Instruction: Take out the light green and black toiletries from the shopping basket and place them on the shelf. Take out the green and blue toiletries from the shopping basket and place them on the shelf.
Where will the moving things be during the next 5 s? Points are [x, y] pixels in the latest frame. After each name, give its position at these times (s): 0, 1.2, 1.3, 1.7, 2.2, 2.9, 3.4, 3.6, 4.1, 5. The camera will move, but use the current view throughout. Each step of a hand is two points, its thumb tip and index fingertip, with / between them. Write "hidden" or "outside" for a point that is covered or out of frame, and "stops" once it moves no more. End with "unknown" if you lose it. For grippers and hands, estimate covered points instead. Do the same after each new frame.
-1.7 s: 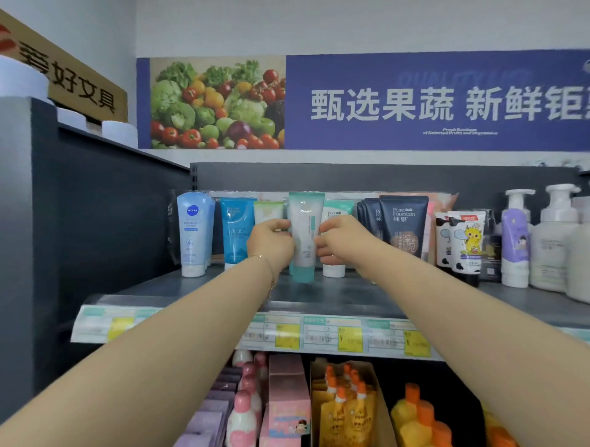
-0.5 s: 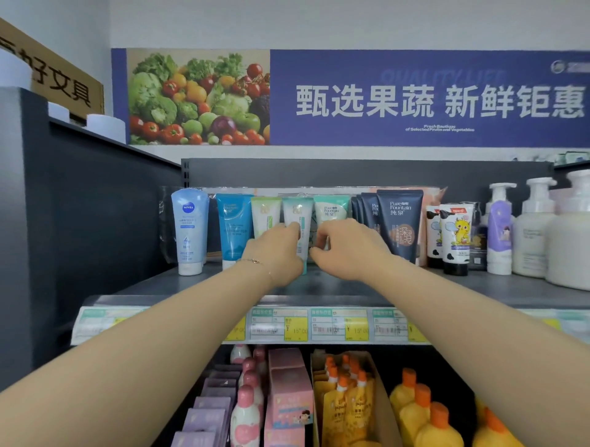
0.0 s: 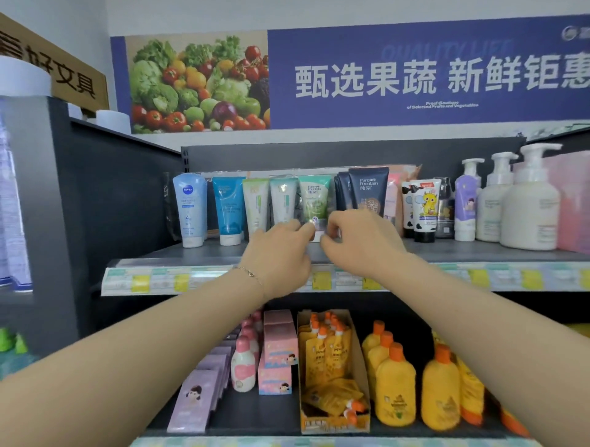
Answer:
left hand: [311, 247]/[311, 233] outside outside outside outside outside outside outside outside outside
right hand: [321, 229]/[329, 230] outside outside outside outside outside outside outside outside outside

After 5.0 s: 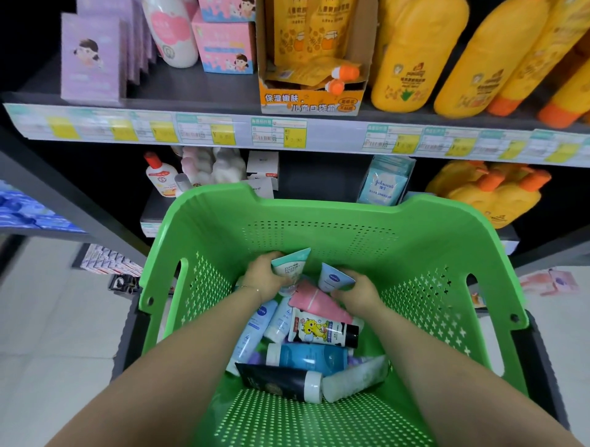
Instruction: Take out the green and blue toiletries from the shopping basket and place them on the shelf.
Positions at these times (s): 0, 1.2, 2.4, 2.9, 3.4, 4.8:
green Pure Fountain tube with white cap: [289, 270] [312, 249] hidden hidden hidden hidden
light blue Nivea tube: [335, 280] [361, 235] hidden hidden hidden hidden
left hand: [292, 281]/[287, 258] [311, 242]/[310, 216] unknown
right hand: [334, 296]/[340, 272] [371, 240]/[369, 207] unknown

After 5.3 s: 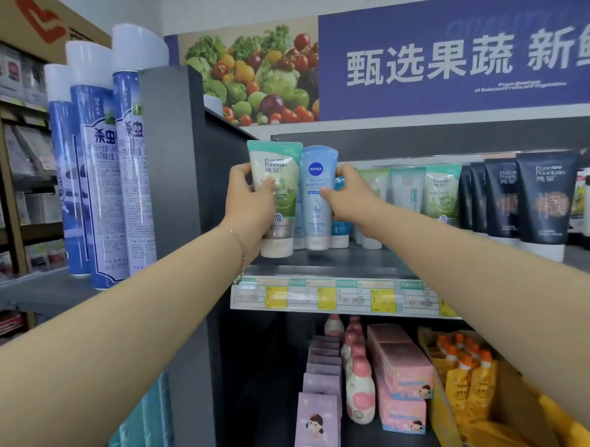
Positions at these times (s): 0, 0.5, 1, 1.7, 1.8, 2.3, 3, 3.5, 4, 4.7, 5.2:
green Pure Fountain tube with white cap: [276, 198] [270, 203] [272, 210] [312, 201] [330, 199] [413, 201] [461, 198] [460, 193] [450, 201] stops
light blue Nivea tube: [318, 197] [301, 203] [301, 208] [290, 199] stops
left hand: [267, 173]/[260, 162] [260, 178]/[252, 166] [263, 184]/[256, 172] [307, 175]/[300, 160] [324, 174]/[319, 160] [418, 180]/[410, 168] [478, 190]/[461, 185] [473, 212]/[451, 172] [467, 226]/[447, 197] [471, 228]/[466, 224] [516, 230]/[506, 220]
right hand: [319, 185]/[324, 175] [301, 192]/[307, 184] [298, 197]/[304, 190] [357, 224]/[359, 225] [370, 224]/[369, 228] [447, 209]/[446, 202] [497, 209]/[474, 203] [495, 205]/[473, 197] [477, 222]/[457, 214] [487, 221]/[473, 222] [531, 215]/[530, 220]

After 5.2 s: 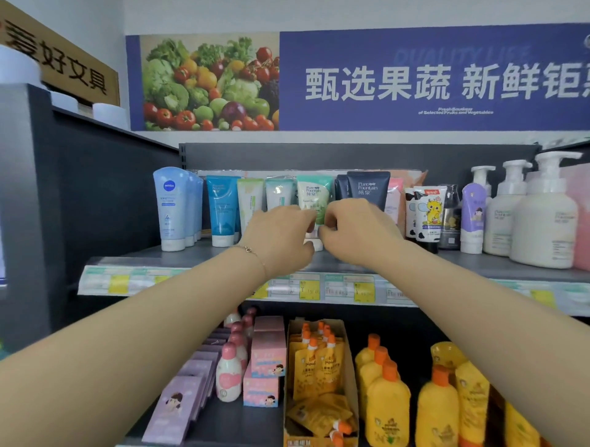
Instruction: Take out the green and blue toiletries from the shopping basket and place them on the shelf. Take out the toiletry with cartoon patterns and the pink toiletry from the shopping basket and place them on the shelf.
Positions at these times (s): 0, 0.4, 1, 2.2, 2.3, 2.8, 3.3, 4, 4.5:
left hand: [313, 233]/[312, 225] [300, 265]/[301, 246] outside/[312, 413] outside outside outside outside outside outside
right hand: [320, 221]/[327, 225] [316, 242]/[322, 242] [331, 434]/[340, 428] outside outside outside outside outside outside

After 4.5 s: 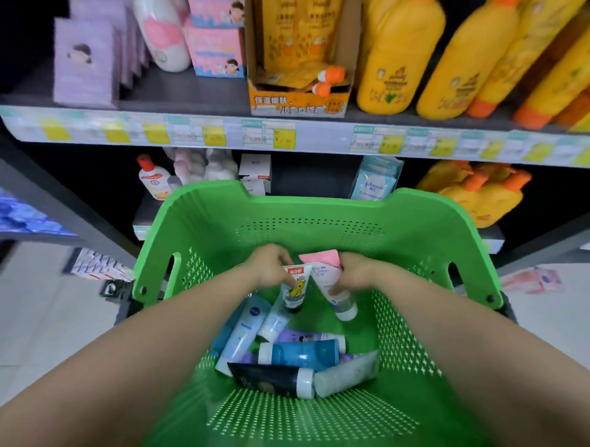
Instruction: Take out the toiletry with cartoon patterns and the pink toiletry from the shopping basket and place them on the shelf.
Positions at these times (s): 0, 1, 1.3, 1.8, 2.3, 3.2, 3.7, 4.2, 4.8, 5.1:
white tube with yellow cartoon and black cap: [295, 286] [317, 172] [340, 28] outside hidden hidden hidden hidden hidden hidden
pink Pure Fountain tube: [332, 283] [385, 163] outside hidden hidden hidden hidden hidden hidden hidden
left hand: [297, 285]/[293, 268] [320, 134]/[308, 115] outside unknown
right hand: [329, 293]/[326, 275] [377, 171]/[394, 113] [434, 50]/outside unknown

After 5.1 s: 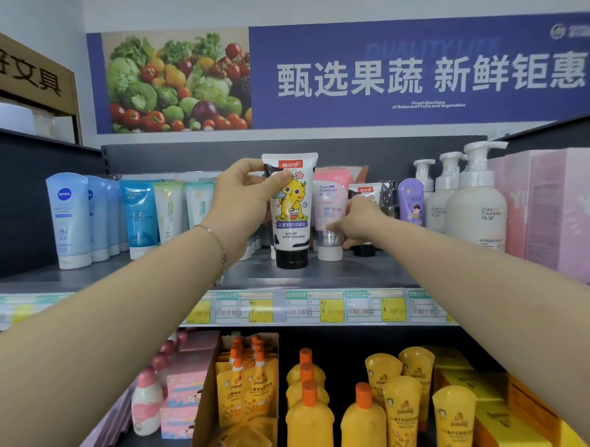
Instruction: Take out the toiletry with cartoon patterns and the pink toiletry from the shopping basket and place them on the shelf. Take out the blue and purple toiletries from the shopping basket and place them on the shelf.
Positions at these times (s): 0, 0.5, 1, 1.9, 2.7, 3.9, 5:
white tube with yellow cartoon and black cap: [291, 210] [300, 211] [365, 214] [379, 210] [381, 219] [375, 242] hidden
pink Pure Fountain tube: [330, 214] [353, 217] [353, 217] [353, 217] [353, 217] [353, 217] hidden
left hand: [287, 169]/[280, 165] [298, 172]/[289, 167] [367, 176]/[350, 174] [384, 211]/[375, 192] [369, 229]/[366, 223] [274, 387]/[271, 366] outside
right hand: [324, 226]/[333, 222] [345, 208]/[355, 205] [351, 224]/[378, 199] [375, 216]/[392, 204] [383, 233]/[390, 223] [275, 386]/[285, 370] outside

